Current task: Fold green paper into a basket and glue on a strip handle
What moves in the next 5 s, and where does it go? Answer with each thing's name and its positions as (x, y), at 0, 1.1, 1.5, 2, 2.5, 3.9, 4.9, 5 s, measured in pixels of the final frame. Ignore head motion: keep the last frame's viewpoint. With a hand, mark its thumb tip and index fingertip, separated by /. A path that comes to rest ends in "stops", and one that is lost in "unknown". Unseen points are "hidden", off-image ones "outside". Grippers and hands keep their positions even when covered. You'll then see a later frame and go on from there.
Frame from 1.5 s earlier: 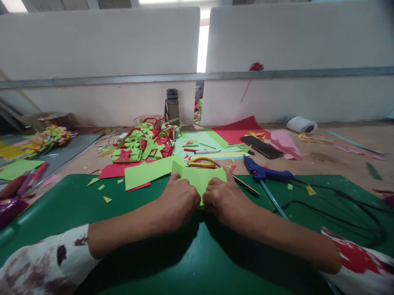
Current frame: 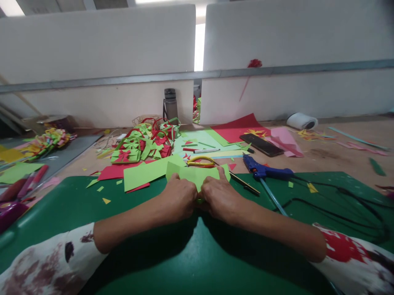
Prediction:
folded light green paper sheet: (198, 179) (201, 182) (201, 182) (199, 180) (197, 182) (199, 186) (189, 192) (190, 198)
left hand: (189, 203)/(190, 210) (192, 204)/(186, 211) (189, 204)/(188, 211) (197, 204)/(193, 210) (179, 203)/(179, 209) (179, 197)/(174, 202) (160, 195)/(179, 197) (160, 207)/(190, 203)
right hand: (199, 203)/(205, 205) (225, 204)/(222, 210) (221, 205)/(219, 208) (210, 204)/(210, 208) (217, 207)/(212, 211) (221, 204)/(218, 209) (210, 217)/(218, 226) (211, 217)/(216, 226)

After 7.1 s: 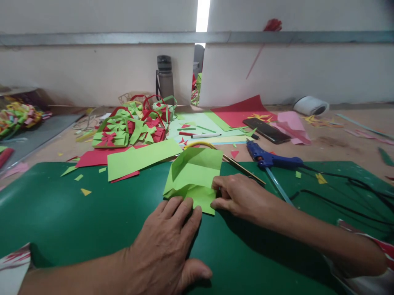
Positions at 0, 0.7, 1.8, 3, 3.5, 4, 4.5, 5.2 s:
left hand: (219, 285)/(202, 214) (215, 272)/(203, 212) (209, 264)/(204, 218) (209, 261)/(204, 217) (211, 264)/(209, 217) (214, 268)/(209, 217) (209, 262)/(207, 219) (209, 265)/(208, 221)
right hand: (215, 201)/(220, 198) (222, 222)/(216, 221) (209, 201)/(215, 213) (207, 200)/(213, 209) (209, 198)/(215, 205) (214, 199)/(214, 208) (209, 199)/(216, 201) (209, 198)/(216, 199)

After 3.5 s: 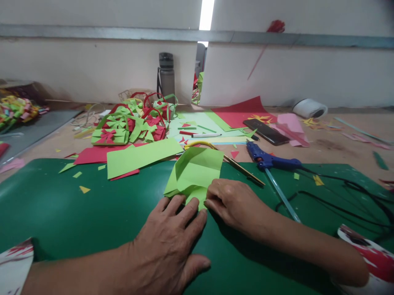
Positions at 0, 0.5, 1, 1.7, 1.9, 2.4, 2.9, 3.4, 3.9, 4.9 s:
folded light green paper sheet: (195, 177) (195, 177) (194, 177) (196, 177) (195, 177) (195, 176) (194, 176) (195, 176) (196, 175) (183, 181)
left hand: (211, 263)/(209, 217) (214, 267)/(209, 216) (209, 261)/(207, 218) (209, 264)/(208, 221) (210, 263)/(208, 219) (208, 262)/(208, 220) (207, 258)/(208, 220) (208, 264)/(208, 219) (214, 250)/(209, 219) (163, 206)/(163, 207)
right hand: (210, 198)/(215, 205) (214, 199)/(214, 207) (209, 199)/(216, 201) (209, 198)/(216, 198) (206, 203)/(215, 201) (215, 203)/(221, 200) (208, 208)/(219, 210) (206, 204)/(218, 209) (221, 198)/(236, 202) (215, 192)/(208, 183)

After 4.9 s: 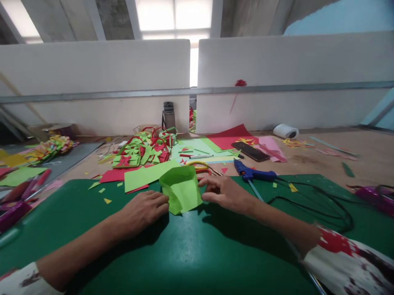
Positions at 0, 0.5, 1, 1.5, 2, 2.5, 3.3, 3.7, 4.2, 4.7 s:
folded light green paper sheet: (182, 189) (186, 187) (184, 200) (182, 200) (182, 199) (186, 199) (185, 189) (192, 206) (189, 197) (189, 197)
left hand: (167, 210)/(167, 212) (162, 197)/(167, 197) (188, 244)/(181, 240) (183, 242)/(180, 240) (190, 265)/(189, 238) (190, 260)/(189, 239) (182, 210)/(183, 196) (185, 229)/(185, 240) (182, 215)/(178, 227) (180, 216)/(187, 200)
right hand: (205, 195)/(200, 190) (207, 184)/(200, 190) (195, 206)/(199, 215) (194, 208)/(191, 214) (197, 209)/(190, 214) (204, 227)/(207, 231) (207, 210)/(209, 213) (216, 206)/(207, 213) (209, 202)/(197, 199) (205, 202)/(191, 190)

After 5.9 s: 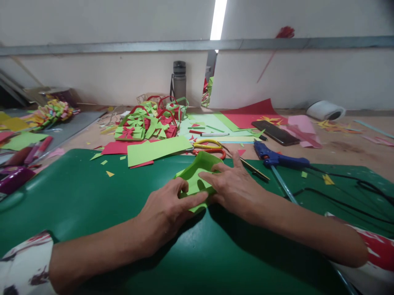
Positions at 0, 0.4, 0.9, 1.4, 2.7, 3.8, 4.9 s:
left hand: (193, 207)/(206, 197) (196, 211)/(195, 218) (183, 203)/(184, 212) (190, 218)/(181, 219) (188, 205)/(185, 213) (189, 204)/(186, 213) (185, 231)/(187, 216)
right hand: (213, 190)/(203, 183) (217, 195)/(205, 192) (208, 222)/(201, 219) (202, 219)/(203, 221) (206, 217)/(204, 224) (212, 218)/(198, 216) (217, 226)/(198, 218)

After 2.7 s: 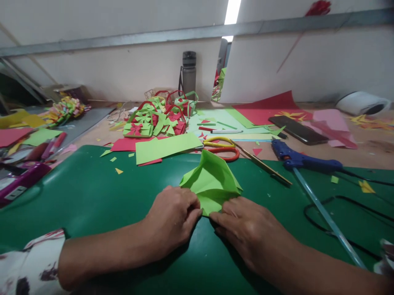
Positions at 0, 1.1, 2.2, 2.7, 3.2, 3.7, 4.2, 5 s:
folded light green paper sheet: (210, 184) (210, 184) (209, 185) (209, 185) (210, 185) (217, 183) (216, 177) (215, 179)
left hand: (198, 209)/(194, 216) (199, 208)/(195, 216) (195, 238)/(196, 220) (195, 241)/(201, 217) (195, 238)/(196, 222) (196, 240)/(200, 221) (213, 238)/(216, 206) (214, 236)/(213, 216)
right hand: (218, 223)/(215, 231) (224, 225)/(209, 222) (231, 235)/(208, 223) (225, 244)/(202, 221) (243, 241)/(216, 226) (226, 222)/(231, 234) (230, 222)/(225, 221) (241, 229)/(217, 210)

